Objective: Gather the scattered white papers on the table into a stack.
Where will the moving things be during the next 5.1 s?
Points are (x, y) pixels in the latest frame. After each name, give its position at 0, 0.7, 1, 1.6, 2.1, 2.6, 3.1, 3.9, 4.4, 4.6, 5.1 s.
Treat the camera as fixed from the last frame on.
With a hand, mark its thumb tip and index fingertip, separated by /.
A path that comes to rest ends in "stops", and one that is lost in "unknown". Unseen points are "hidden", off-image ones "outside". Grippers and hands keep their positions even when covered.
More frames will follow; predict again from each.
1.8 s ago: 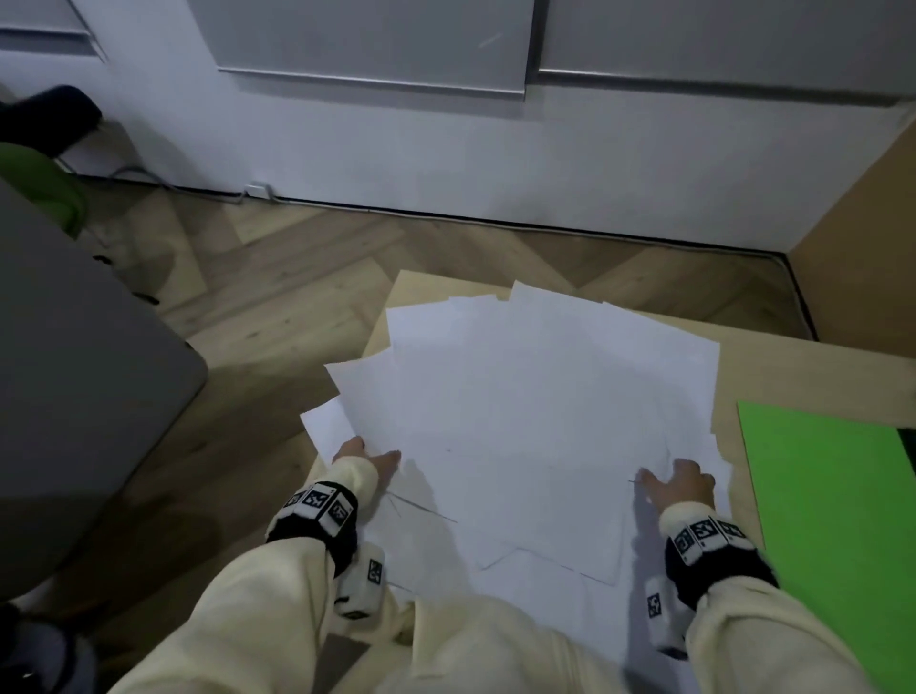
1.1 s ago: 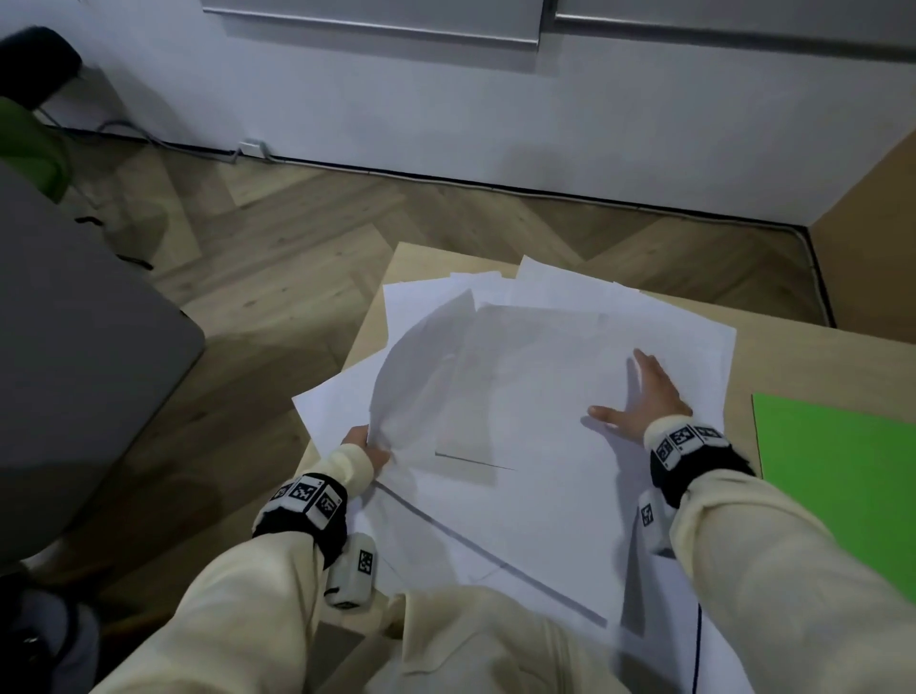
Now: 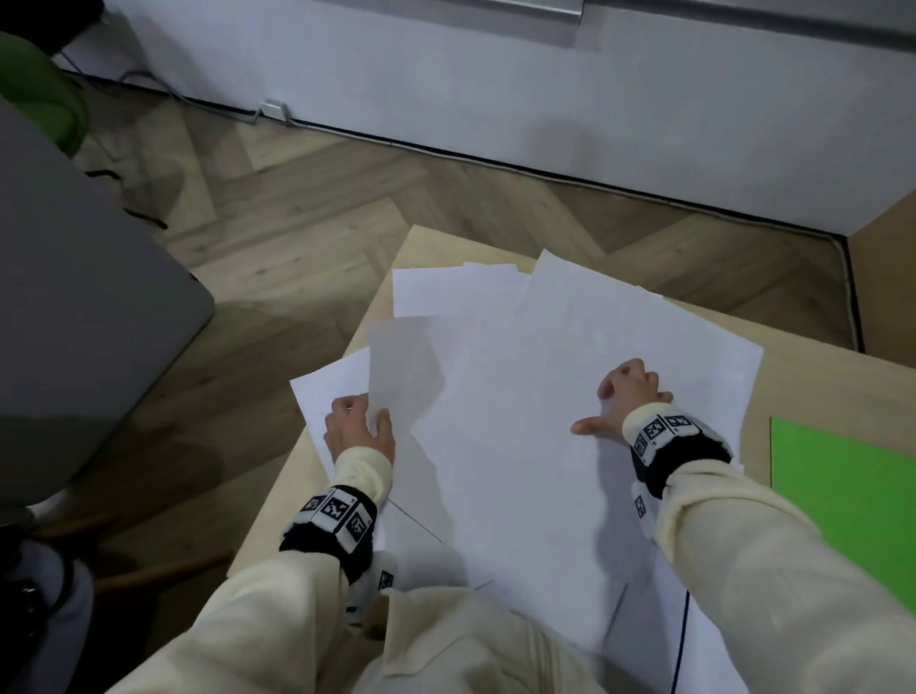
left hand: (381, 413)/(374, 406) (394, 428)/(382, 442) (396, 427)/(380, 442) (420, 425)/(397, 433) (444, 444)/(410, 437) (454, 458)/(418, 445) (442, 445)/(414, 433) (436, 448)/(395, 421) (444, 446)/(408, 428) (450, 460)/(416, 432) (472, 455)/(445, 426)
right hand: (574, 430)/(603, 400) (531, 515)/(565, 456) (544, 490)/(567, 472) (611, 481)/(647, 474) (595, 445)/(662, 410) (634, 503)/(655, 495) (674, 499)/(663, 493) (642, 504)/(645, 502) (647, 491)/(666, 492) (628, 463)/(632, 493) (576, 492)/(596, 487)

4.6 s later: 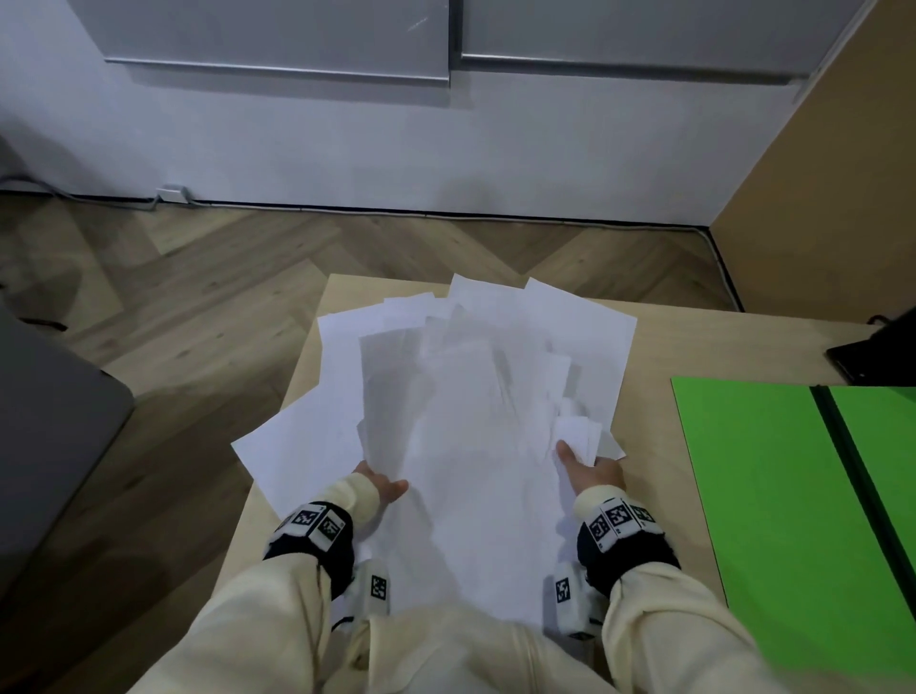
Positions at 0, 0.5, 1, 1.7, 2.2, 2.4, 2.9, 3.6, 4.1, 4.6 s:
stack of white papers: (465, 451) (467, 450) (488, 443) (510, 456) (489, 442) (481, 450) (479, 455) (465, 445) (463, 445) (463, 452)
left hand: (405, 482)/(367, 465) (424, 470)/(395, 452) (347, 494)/(276, 498) (354, 482)/(334, 461) (369, 432)/(336, 435) (373, 428)/(362, 431) (381, 406)/(350, 431) (389, 435)/(363, 439) (406, 423)/(353, 431) (379, 437)/(358, 430)
right hand: (563, 442)/(573, 468) (524, 479)/(543, 472) (607, 466)/(633, 473) (618, 462)/(631, 454) (587, 451)/(611, 438) (565, 452)/(591, 436) (567, 472)/(570, 460) (531, 446)/(550, 438) (543, 438)/(575, 434) (557, 442)/(554, 437)

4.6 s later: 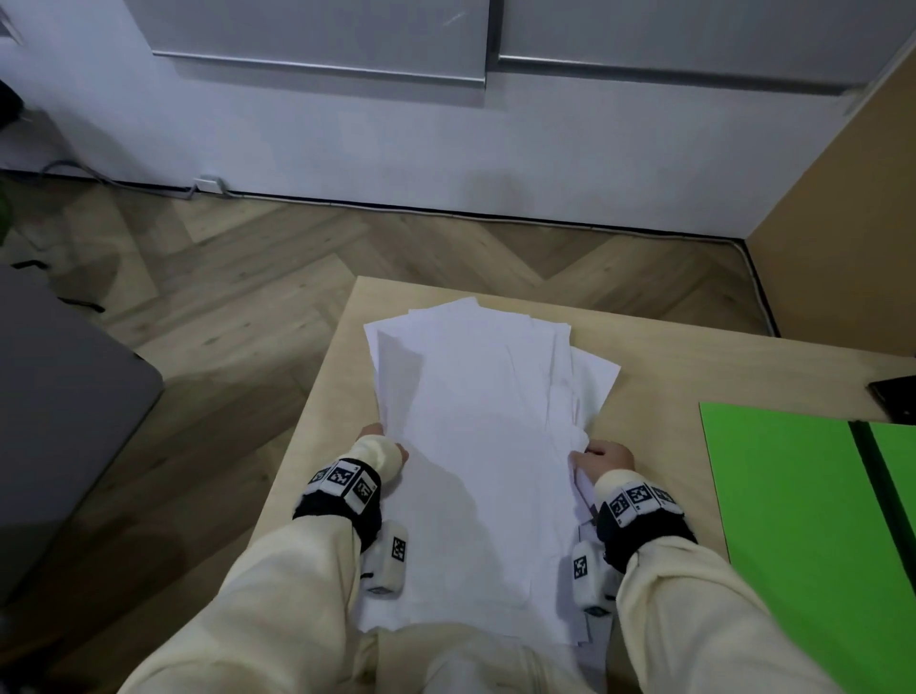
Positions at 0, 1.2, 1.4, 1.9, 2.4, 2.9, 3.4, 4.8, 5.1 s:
stack of white papers: (481, 465) (461, 472) (460, 473) (460, 475) (461, 464) (462, 457) (469, 463) stops
left hand: (398, 445)/(377, 436) (372, 445)/(351, 450) (376, 446)/(350, 451) (385, 432)/(345, 450) (398, 436)/(375, 451) (371, 450)/(362, 453) (385, 438)/(366, 439) (369, 424)/(358, 434) (372, 423)/(359, 438)
right hand: (576, 461)/(573, 456) (628, 521)/(640, 508) (671, 511)/(686, 504) (798, 319)/(796, 323) (540, 497)/(549, 501) (589, 458)/(583, 455) (571, 443)/(568, 446) (583, 450)/(576, 448) (583, 439)/(580, 446)

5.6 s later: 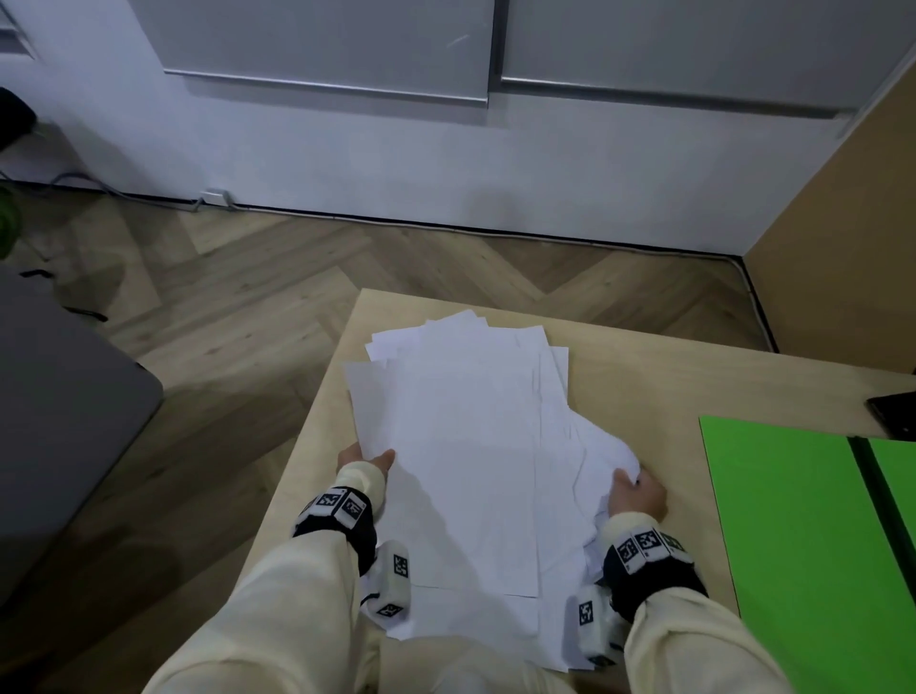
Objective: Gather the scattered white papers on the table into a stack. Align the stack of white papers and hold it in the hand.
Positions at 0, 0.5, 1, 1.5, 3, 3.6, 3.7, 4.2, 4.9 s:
stack of white papers: (475, 479) (470, 483) (479, 476) (484, 475) (535, 330) (554, 336) (554, 342) (554, 329) (527, 358)
left hand: (396, 445)/(368, 452) (412, 449)/(369, 453) (415, 459)/(393, 452) (417, 451)/(391, 446) (469, 371)/(441, 333) (468, 344)/(449, 312) (467, 340)/(446, 314) (458, 334)/(437, 320) (474, 409)/(459, 357)
right hand: (623, 476)/(619, 484) (577, 507)/(583, 513) (528, 476)/(545, 469) (530, 499)/(541, 474) (599, 399)/(629, 396) (654, 408)/(662, 393) (645, 411)/(657, 404) (683, 364)/(717, 353) (589, 404)/(611, 384)

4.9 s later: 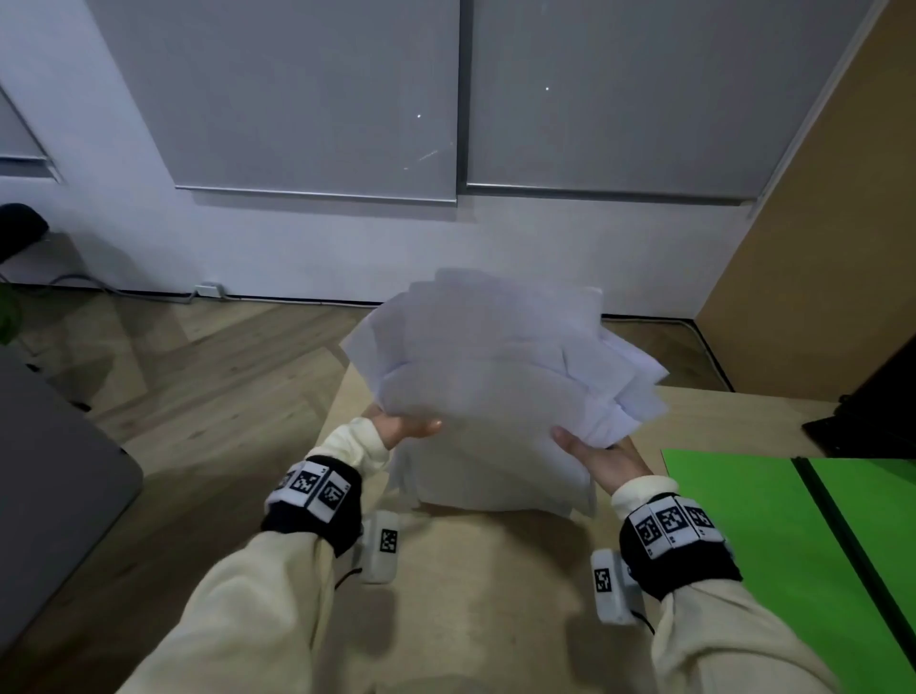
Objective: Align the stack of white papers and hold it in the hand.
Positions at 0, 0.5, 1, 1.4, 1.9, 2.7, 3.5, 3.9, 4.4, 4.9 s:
stack of white papers: (497, 389) (517, 416) (528, 407) (520, 429) (542, 409) (529, 437) (495, 419) (502, 430) (492, 452) (503, 458)
left hand: (455, 428)/(441, 393) (463, 413)/(447, 376) (410, 331)/(413, 366) (442, 327)/(430, 372) (496, 419)/(471, 384) (527, 383)/(479, 322) (381, 394)/(373, 383) (409, 432)/(392, 424) (398, 432)/(382, 437) (404, 399)/(385, 410)
right hand: (550, 423)/(569, 410) (570, 445)/(586, 425) (582, 423)/(601, 421) (555, 445)/(569, 414) (593, 410)/(611, 400) (564, 429)/(586, 411) (608, 462)/(603, 447) (594, 452)/(598, 442) (589, 431)/(593, 435) (615, 424)/(613, 439)

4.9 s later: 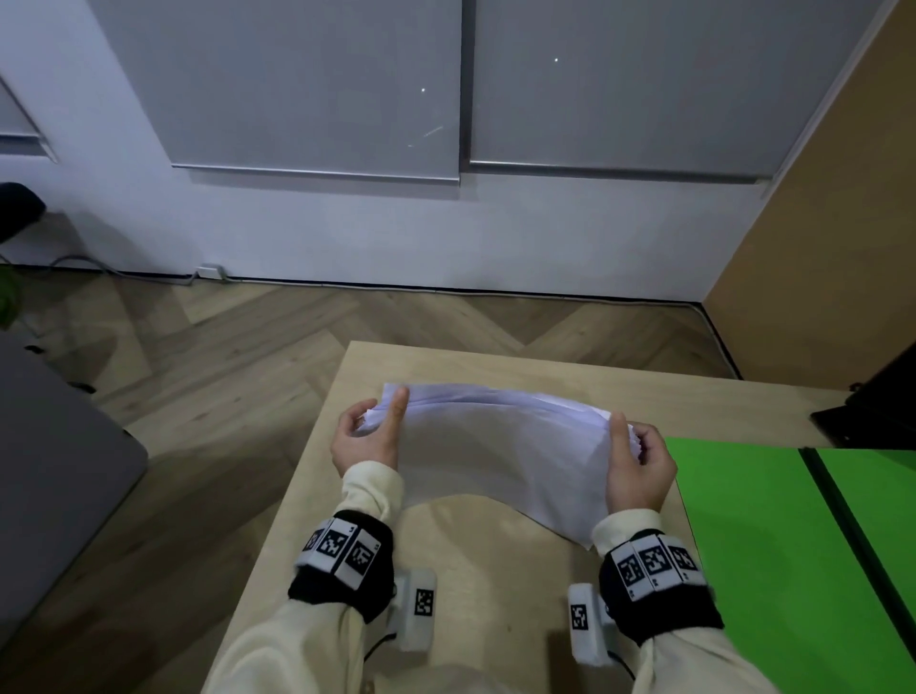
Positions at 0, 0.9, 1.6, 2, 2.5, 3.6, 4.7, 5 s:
stack of white papers: (501, 451) (488, 459) (497, 446) (509, 477) (510, 460) (513, 459) (515, 427) (522, 432)
left hand: (399, 389)/(380, 400) (359, 409)/(358, 419) (417, 419)/(388, 388) (415, 479)/(414, 453) (432, 452)/(414, 435) (469, 404)/(468, 388) (460, 350)/(475, 363) (476, 347)/(475, 358)
right hand: (618, 416)/(616, 431) (591, 446)/(599, 422) (589, 459)/(598, 447) (602, 462)/(601, 456) (584, 469)/(608, 437) (640, 417)/(632, 433) (571, 397)/(574, 390) (563, 388)/(558, 372)

